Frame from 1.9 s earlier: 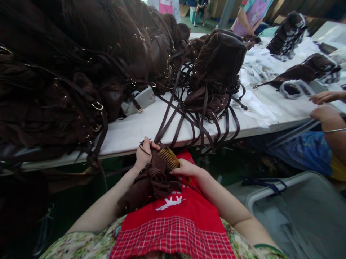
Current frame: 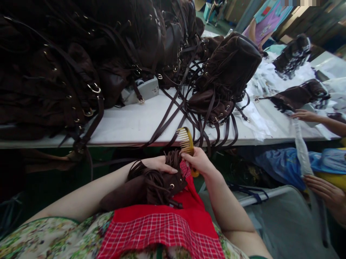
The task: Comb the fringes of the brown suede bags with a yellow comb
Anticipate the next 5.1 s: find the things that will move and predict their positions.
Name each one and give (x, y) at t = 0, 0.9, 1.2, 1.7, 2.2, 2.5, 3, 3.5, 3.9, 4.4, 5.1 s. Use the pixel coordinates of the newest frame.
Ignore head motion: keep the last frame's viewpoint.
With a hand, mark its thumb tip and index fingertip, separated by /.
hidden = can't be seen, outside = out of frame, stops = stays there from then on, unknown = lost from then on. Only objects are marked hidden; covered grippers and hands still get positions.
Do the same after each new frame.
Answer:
yellow wide-tooth comb: (188, 147) (175, 162) (173, 153) (176, 165) (186, 164) (194, 166) (185, 163) (204, 162) (181, 169) (204, 159) (198, 164)
brown suede fringed bag: (147, 187) (145, 192) (144, 191) (147, 195) (147, 196) (144, 190) (142, 192) (143, 193) (143, 193) (144, 193) (140, 199)
left hand: (178, 174)/(183, 170) (177, 180)/(180, 185) (183, 172)/(173, 181) (185, 191)/(182, 189) (187, 193)/(180, 196) (181, 176)/(175, 182) (186, 176)/(173, 188) (188, 178)/(177, 189) (188, 178)/(178, 187) (185, 175)/(176, 186) (186, 187)/(177, 193)
right hand: (182, 155)/(182, 155) (178, 165)/(180, 166) (174, 155)/(176, 156) (178, 173)/(179, 171) (187, 168)/(187, 173) (197, 170)/(196, 177) (188, 167)/(189, 169) (207, 167)/(205, 173) (185, 173)/(186, 178) (208, 164)/(201, 169) (199, 169)/(200, 173)

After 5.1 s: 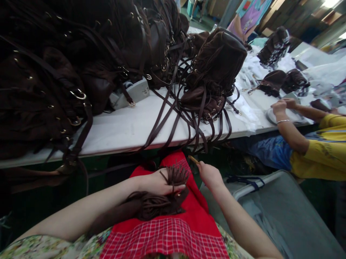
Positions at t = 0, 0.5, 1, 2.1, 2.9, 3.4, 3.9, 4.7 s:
yellow wide-tooth comb: (196, 163) (181, 173) (199, 165) (187, 164) (167, 190) (184, 150) (178, 129) (200, 129)
brown suede fringed bag: (141, 206) (141, 204) (138, 209) (160, 189) (140, 153) (153, 146) (150, 148) (155, 148)
right hand: (197, 167)/(199, 171) (185, 177)/(185, 180) (203, 165)/(203, 171) (178, 182)/(179, 167) (178, 178)/(164, 174) (187, 158)/(179, 153) (173, 138)/(170, 124) (188, 137)/(190, 135)

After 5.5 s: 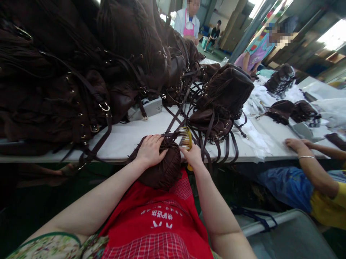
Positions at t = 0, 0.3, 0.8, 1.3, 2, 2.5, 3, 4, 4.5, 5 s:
yellow wide-tooth comb: (188, 144) (196, 144) (187, 150) (181, 155) (174, 162) (169, 174) (177, 184) (179, 166) (180, 172) (191, 172)
brown suede fringed bag: (161, 163) (159, 162) (159, 164) (159, 164) (157, 164) (145, 177) (138, 210) (139, 215) (140, 213) (142, 216)
left hand: (167, 149)/(164, 139) (166, 149)/(164, 138) (165, 150)/(164, 139) (165, 150)/(165, 139) (165, 151)/(164, 140) (175, 152)/(186, 152) unknown
right hand: (181, 147)/(182, 145) (185, 153)/(185, 149) (178, 157)/(180, 149) (173, 164)/(177, 159) (168, 171)/(175, 168) (164, 190)/(166, 187) (184, 203)/(179, 203) (181, 178)/(180, 176) (184, 177)/(181, 182) (191, 176)/(191, 180)

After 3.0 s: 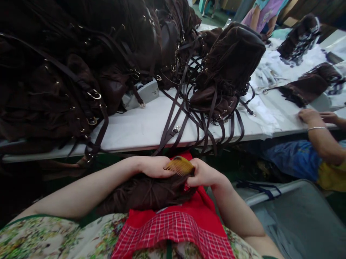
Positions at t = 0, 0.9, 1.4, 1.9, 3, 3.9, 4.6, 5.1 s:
yellow wide-tooth comb: (181, 167) (182, 150) (184, 155) (195, 154) (180, 161) (178, 171) (198, 152) (186, 158)
brown suede fringed bag: (145, 192) (148, 196) (148, 194) (150, 197) (153, 195) (153, 194) (155, 195) (154, 188)
right hand: (189, 183)/(184, 183) (185, 161)/(184, 159) (187, 160)/(185, 165) (195, 158)/(196, 162) (186, 166)/(188, 169) (184, 175)/(186, 179) (200, 156)/(201, 162) (181, 173)/(179, 160)

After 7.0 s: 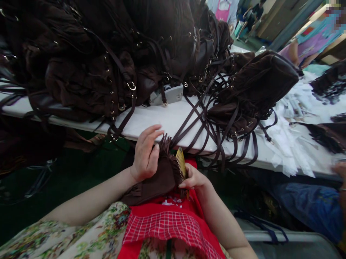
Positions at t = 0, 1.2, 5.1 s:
yellow wide-tooth comb: (181, 165) (176, 170) (194, 169)
brown suede fringed bag: (157, 177) (151, 182) (154, 183)
left hand: (162, 146)/(167, 131) (183, 181)/(179, 192) (183, 195)/(182, 198)
right hand: (179, 188)/(174, 180) (181, 176)/(182, 179) (197, 179)/(197, 177)

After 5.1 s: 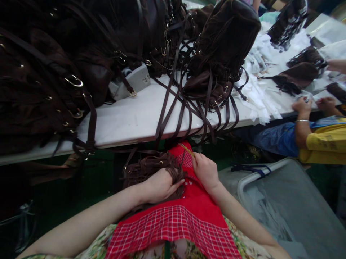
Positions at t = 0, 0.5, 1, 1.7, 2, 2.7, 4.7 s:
yellow wide-tooth comb: (188, 150) (188, 147) (176, 158) (193, 151) (184, 167) (195, 147) (167, 105)
left hand: (184, 179)/(184, 181) (182, 191)/(182, 195) (182, 186)/(184, 188) (180, 187)/(179, 191) (177, 174)/(180, 175) (179, 179)/(181, 181) (106, 125)/(108, 123)
right hand: (193, 158)/(193, 157) (190, 153)/(191, 160) (181, 164)/(183, 168) (195, 156)/(198, 161) (190, 173)/(189, 174) (197, 153)/(199, 157) (171, 114)/(167, 114)

